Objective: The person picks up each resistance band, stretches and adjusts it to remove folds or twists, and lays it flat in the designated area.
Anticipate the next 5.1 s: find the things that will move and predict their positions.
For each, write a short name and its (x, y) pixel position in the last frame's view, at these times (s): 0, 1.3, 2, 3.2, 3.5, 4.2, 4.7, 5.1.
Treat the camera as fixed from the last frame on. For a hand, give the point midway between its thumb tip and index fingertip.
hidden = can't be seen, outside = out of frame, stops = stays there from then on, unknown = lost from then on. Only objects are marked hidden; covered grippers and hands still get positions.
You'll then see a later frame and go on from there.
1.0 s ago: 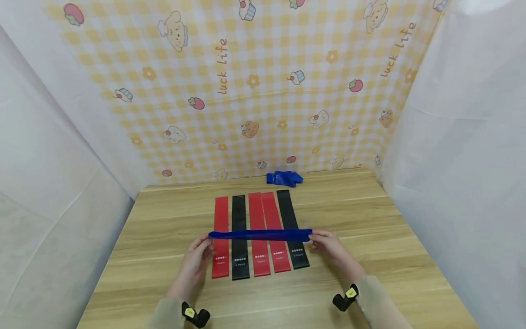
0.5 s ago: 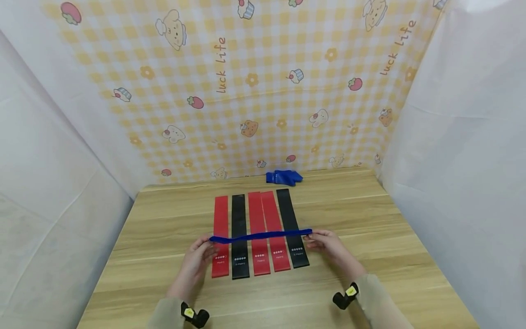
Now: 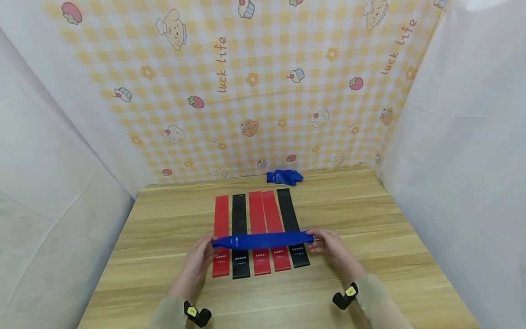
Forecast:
blue resistance band: (263, 240) (265, 246) (269, 236) (281, 231) (285, 230) (294, 225) (301, 222) (305, 219)
left hand: (210, 238) (218, 248) (223, 243) (245, 264) (253, 268) (272, 265) (286, 262) (294, 261)
right hand: (308, 235) (306, 235) (309, 219) (312, 202) (313, 199) (316, 190) (322, 186) (321, 182)

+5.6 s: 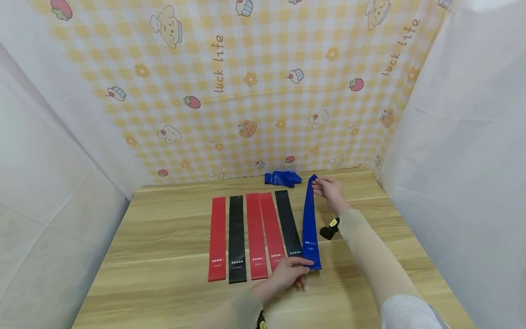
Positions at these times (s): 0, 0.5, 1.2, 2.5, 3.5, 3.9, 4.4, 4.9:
left hand: (310, 269) (319, 269) (321, 270) (321, 274) (321, 272) (321, 272) (313, 260) (278, 223)
right hand: (315, 180) (312, 180) (311, 181) (301, 193) (300, 194) (299, 194) (293, 191) (282, 189)

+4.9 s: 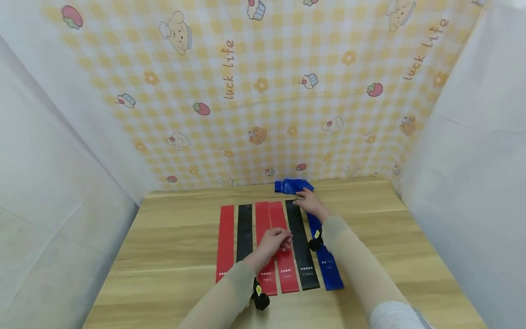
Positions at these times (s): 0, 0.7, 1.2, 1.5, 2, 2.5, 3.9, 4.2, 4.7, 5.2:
blue resistance band: (293, 186) (293, 185) (288, 191) (289, 191) (285, 194) (283, 190) (275, 252) (274, 259) stops
left hand: (289, 235) (278, 218) (276, 207) (274, 206) (276, 201) (272, 200) (230, 261) (229, 269) (227, 273) (228, 273)
right hand: (293, 197) (289, 193) (276, 210) (276, 211) (281, 203) (283, 173) (315, 237) (314, 247) (316, 251) (318, 247)

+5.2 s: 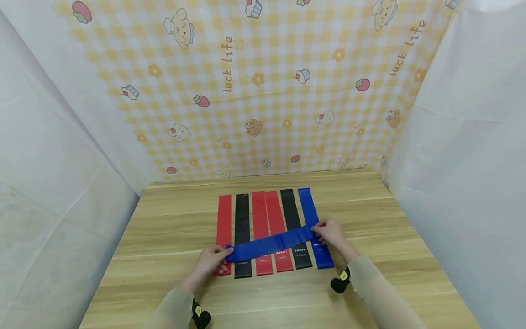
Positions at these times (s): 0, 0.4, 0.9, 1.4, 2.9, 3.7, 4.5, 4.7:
blue resistance band: (270, 244) (269, 244) (269, 245) (270, 239) (259, 235) (252, 236) (269, 231) (269, 236)
left hand: (226, 256) (227, 254) (224, 252) (245, 245) (247, 212) (215, 209) (224, 228) (225, 234)
right hand: (311, 232) (284, 239) (278, 243) (273, 229) (277, 276) (304, 253) (313, 228) (313, 228)

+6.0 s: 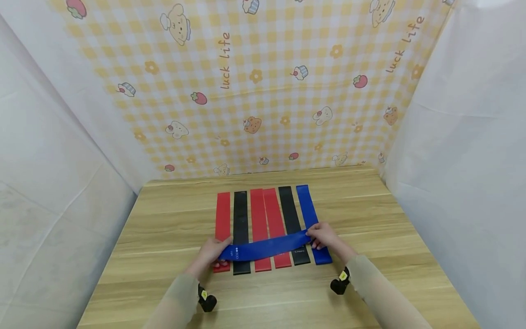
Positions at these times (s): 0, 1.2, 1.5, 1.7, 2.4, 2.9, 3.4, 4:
left hand: (227, 247) (229, 254) (229, 256) (229, 256) (230, 256) (228, 255) (223, 258) (225, 254)
right hand: (305, 236) (308, 234) (309, 233) (309, 232) (308, 233) (309, 237) (310, 234) (314, 223)

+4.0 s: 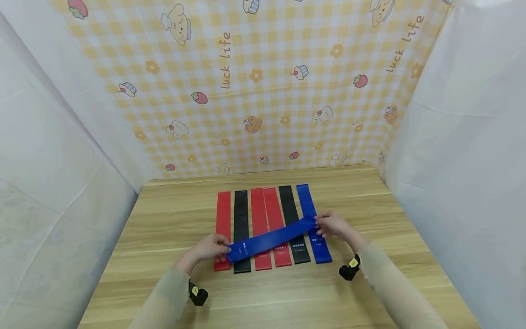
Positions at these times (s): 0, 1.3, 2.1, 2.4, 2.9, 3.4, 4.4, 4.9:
blue resistance band: (272, 239) (293, 235) (313, 227) (321, 225) (330, 220) stops
left hand: (226, 253) (264, 273) (301, 272) (318, 271) (338, 265) (347, 261) stops
right hand: (314, 222) (315, 195) (326, 184) (327, 183) (328, 178) (325, 176) (325, 182) (324, 185)

